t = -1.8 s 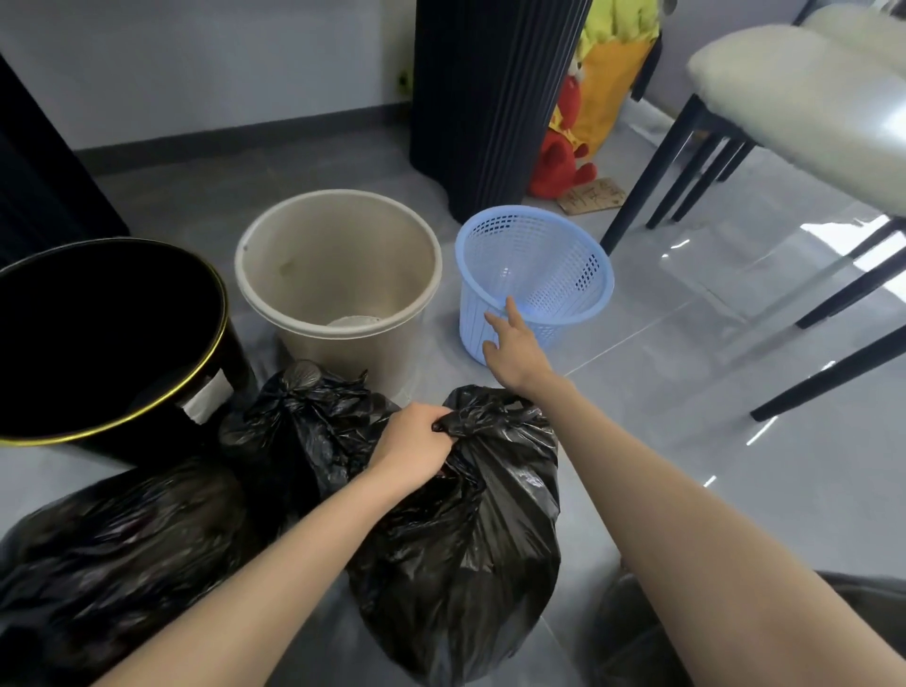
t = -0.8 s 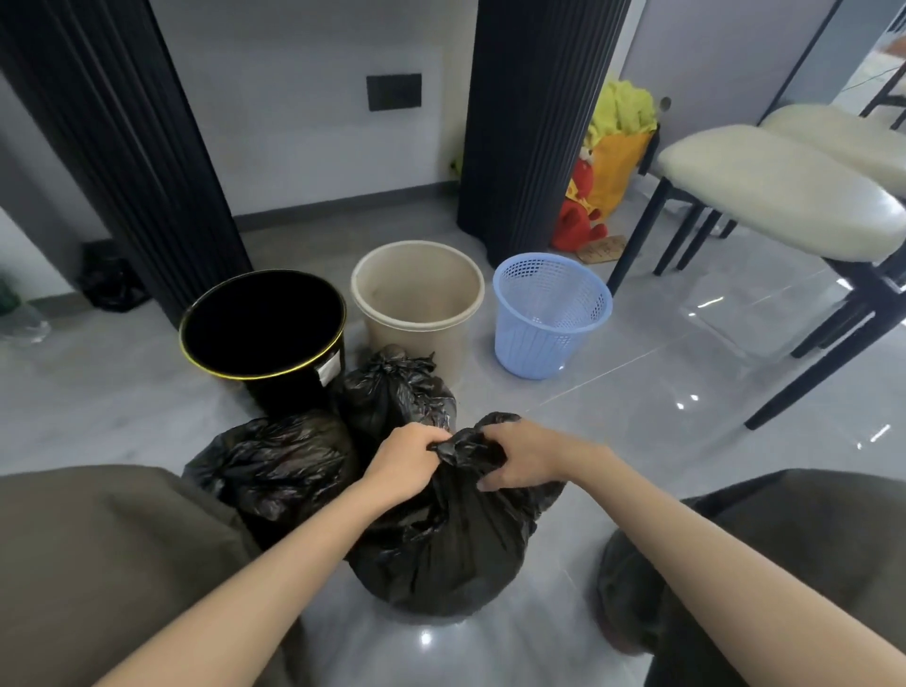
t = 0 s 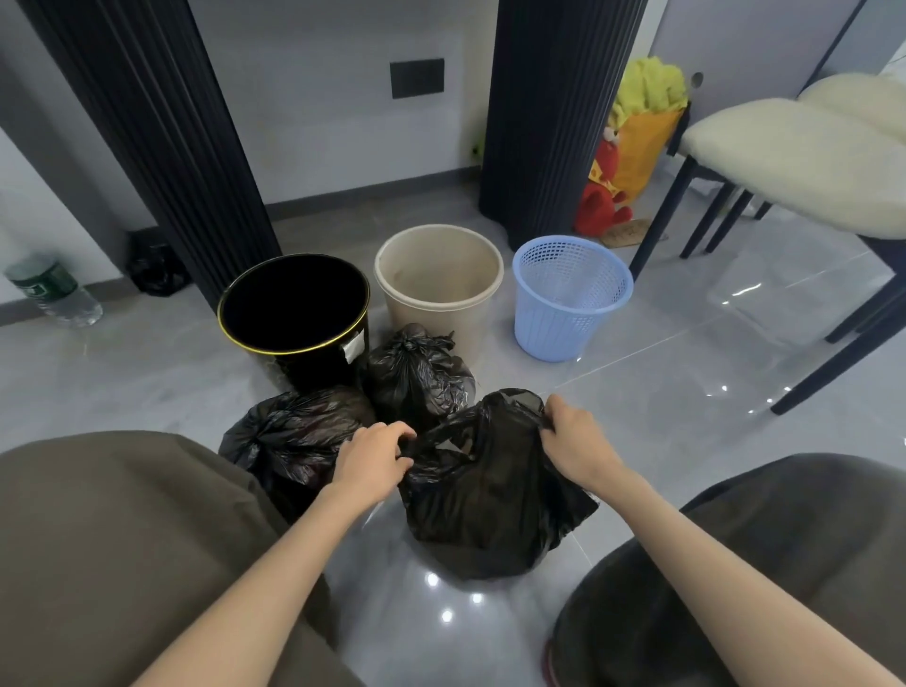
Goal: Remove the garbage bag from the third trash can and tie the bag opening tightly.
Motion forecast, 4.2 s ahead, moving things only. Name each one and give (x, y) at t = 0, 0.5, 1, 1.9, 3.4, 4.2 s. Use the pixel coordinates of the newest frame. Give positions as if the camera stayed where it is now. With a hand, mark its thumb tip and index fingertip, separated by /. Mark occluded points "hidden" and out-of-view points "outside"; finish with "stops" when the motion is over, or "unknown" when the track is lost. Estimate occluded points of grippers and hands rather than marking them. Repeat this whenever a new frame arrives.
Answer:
black garbage bag: (491, 484) (498, 501) (494, 508) (500, 513) (461, 541) (471, 534)
left hand: (413, 453)/(415, 431) (394, 402)/(402, 402) (385, 400)/(389, 392) (445, 399)/(457, 404) (393, 366)/(401, 383) (441, 430)/(459, 437)
right hand: (550, 426)/(550, 427) (499, 450)/(471, 403) (498, 414)/(482, 399) (445, 423)/(437, 422) (428, 474)/(445, 466) (446, 470)/(447, 467)

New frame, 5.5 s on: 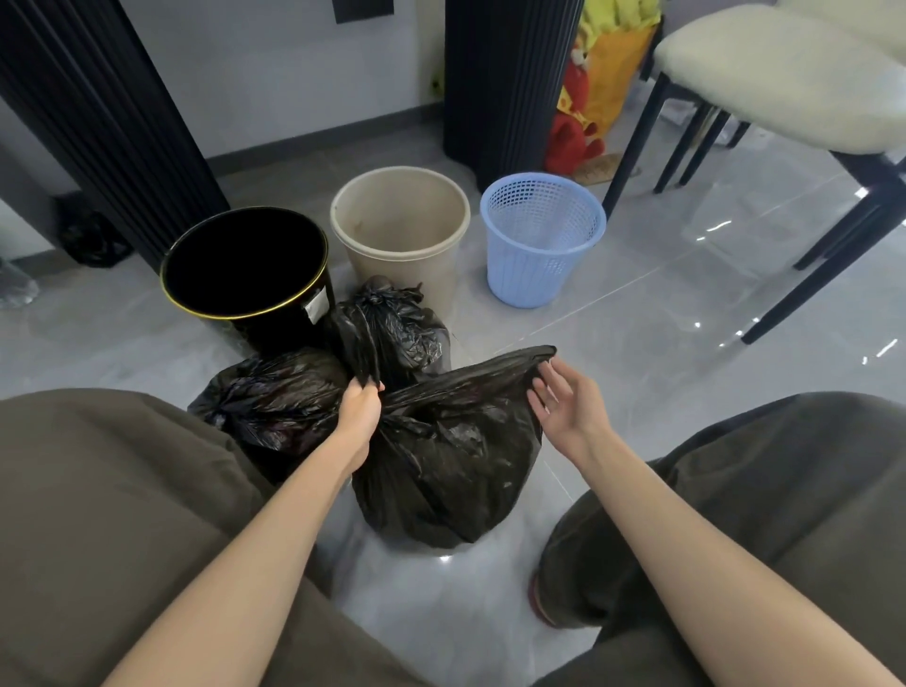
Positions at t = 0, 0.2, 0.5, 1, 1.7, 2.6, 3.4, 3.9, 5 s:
black garbage bag: (446, 456) (443, 465) (438, 468) (443, 459) (449, 458) (443, 466) (471, 444) (456, 461) (457, 477)
left hand: (368, 377)/(384, 387) (370, 383)/(383, 389) (368, 389)/(382, 393) (388, 391)/(394, 398) (458, 427)/(433, 412) (445, 416)/(437, 416) (452, 405)/(446, 399) (434, 394)/(444, 393) (441, 412)/(444, 414)
right hand: (543, 367)/(539, 360) (480, 391)/(498, 395) (502, 399)/(498, 405) (527, 385)/(527, 378) (517, 348)/(508, 342) (481, 424)/(490, 389) (507, 373)/(489, 371) (508, 396)/(513, 386) (463, 434)/(471, 391)

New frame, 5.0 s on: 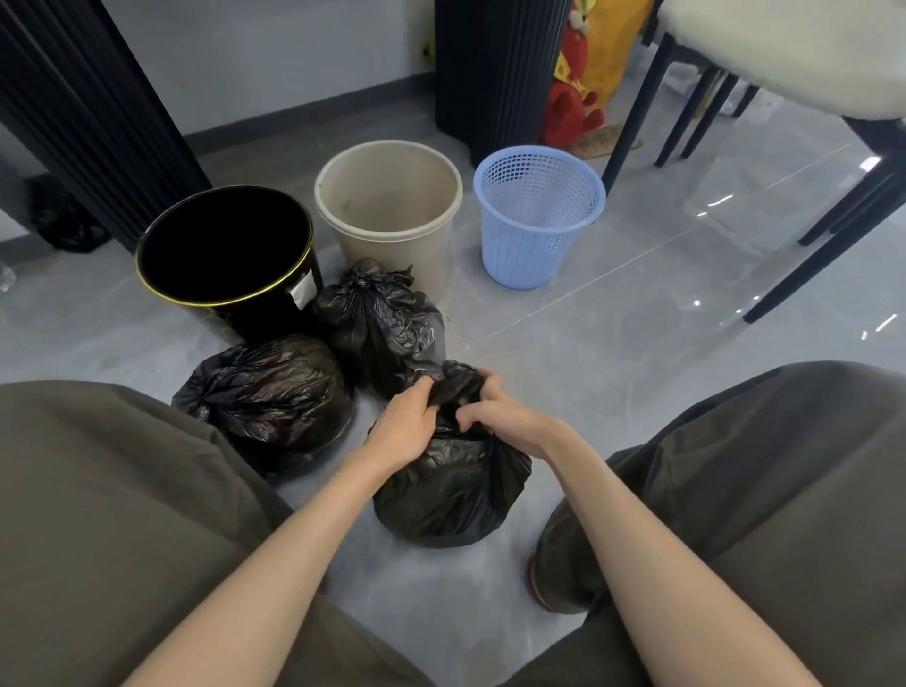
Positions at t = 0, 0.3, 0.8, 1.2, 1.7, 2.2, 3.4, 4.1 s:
black garbage bag: (450, 467) (444, 469) (444, 464) (442, 468) (438, 482) (440, 484) (433, 462) (433, 467)
left hand: (432, 401)/(436, 403) (429, 407)/(435, 399) (428, 409)/(435, 417) (425, 420)/(436, 406) (439, 421)/(443, 421) (414, 409)/(422, 415) (365, 423)/(365, 413) (363, 434)/(366, 423)
right hand: (456, 423)/(464, 379) (445, 378)/(440, 380) (451, 387)/(447, 424) (463, 403)/(440, 402) (454, 413)/(459, 404) (469, 427)/(455, 410) (502, 423)/(500, 425) (506, 454)/(508, 436)

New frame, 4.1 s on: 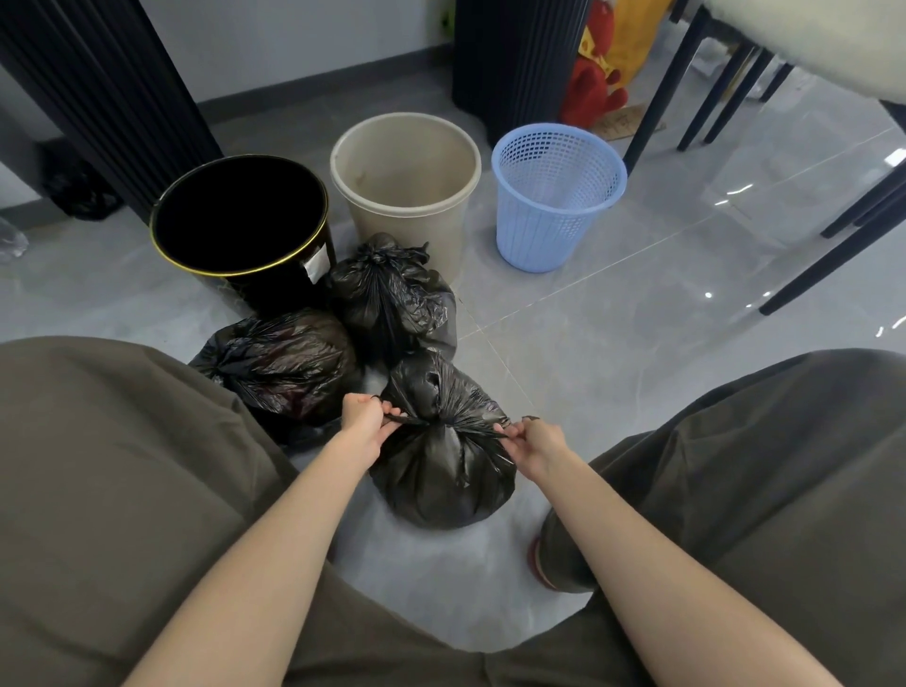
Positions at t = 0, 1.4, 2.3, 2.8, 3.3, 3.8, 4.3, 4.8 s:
black garbage bag: (444, 445) (451, 444) (469, 433) (471, 454) (479, 438) (465, 451) (487, 422) (477, 433)
left hand: (375, 409)/(378, 399) (446, 390)/(435, 396) (443, 376)/(436, 380) (470, 377)/(473, 375) (461, 365)/(468, 369) (447, 369)/(450, 363) (442, 375)/(445, 368) (429, 398)/(433, 393)
right hand: (517, 435)/(520, 417) (485, 415)/(471, 414) (506, 366)/(496, 365) (481, 396)/(476, 405) (462, 393)/(477, 416) (486, 373)/(475, 395) (501, 375)/(487, 374) (507, 385)/(499, 388)

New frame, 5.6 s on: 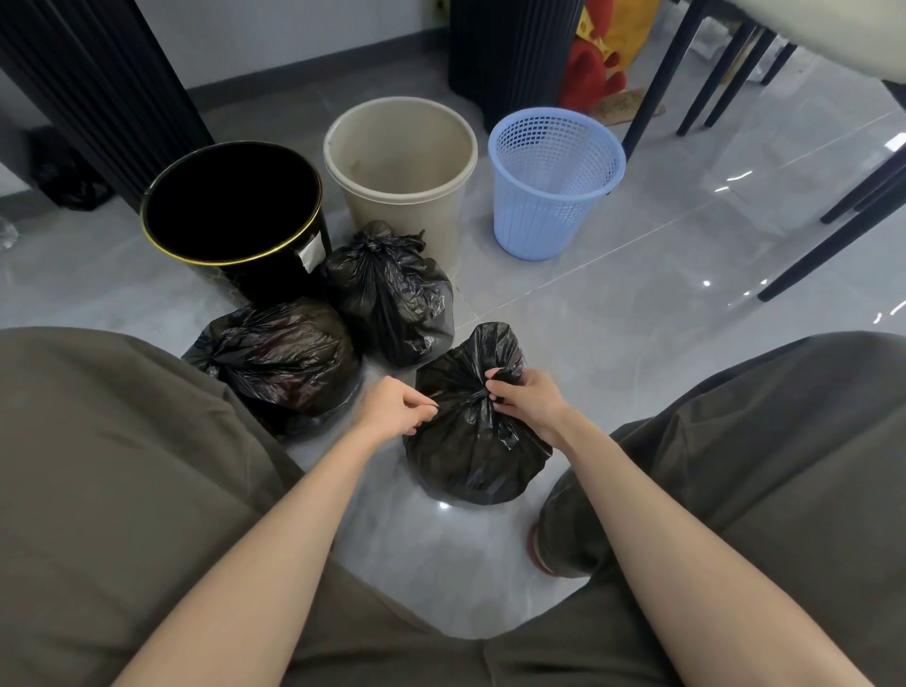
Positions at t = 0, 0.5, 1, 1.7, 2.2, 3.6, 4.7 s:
black garbage bag: (476, 419) (473, 431) (473, 463) (484, 447) (464, 449) (461, 449) (470, 442)
left hand: (433, 408)/(435, 401) (425, 361)/(475, 325) (444, 418)/(452, 402) (444, 397)/(452, 411) (463, 409)/(462, 404) (439, 409)/(443, 414) (441, 418)/(431, 417)
right hand: (487, 385)/(481, 377) (473, 420)/(482, 392) (489, 411)/(504, 384) (485, 409)/(483, 395) (472, 413)/(473, 400) (478, 407)/(474, 408) (484, 432)/(500, 421)

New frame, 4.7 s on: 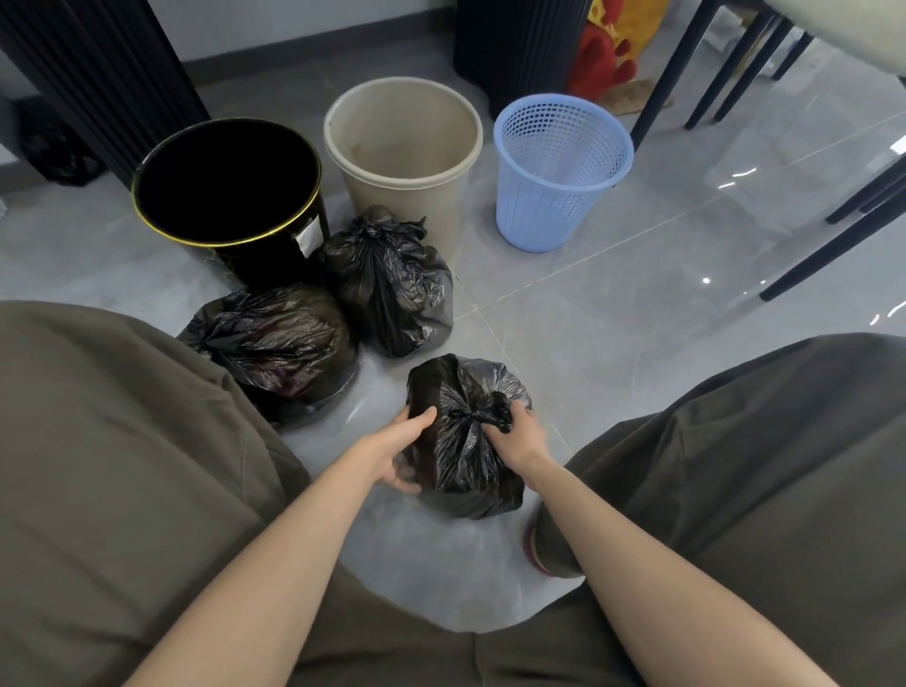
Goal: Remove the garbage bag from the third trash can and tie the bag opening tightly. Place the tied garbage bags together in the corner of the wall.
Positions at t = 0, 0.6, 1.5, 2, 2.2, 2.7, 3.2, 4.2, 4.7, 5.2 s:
black garbage bag: (466, 435) (504, 356) (463, 303) stops
black garbage bag: (272, 350) (272, 350) (272, 350) (272, 350) (272, 350) (272, 350) (260, 338) (222, 355) outside hidden
black garbage bag: (388, 282) (388, 282) (388, 282) (388, 282) (388, 282) (388, 282) (378, 284) (381, 300) (198, 134) hidden
left hand: (438, 410)/(427, 408) (468, 327)/(460, 325) (421, 225)/(436, 210) outside outside (177, 79)/(195, 61) (194, 292)/(193, 279) (171, 304)/(190, 271) outside unknown
right hand: (481, 425)/(497, 414) (506, 344)/(521, 333) (506, 260)/(503, 235) (345, 63)/(322, 22) (287, 13)/outside (273, 86)/(258, 70) (342, 198)/(342, 184) (379, 229)/(350, 219) outside unknown

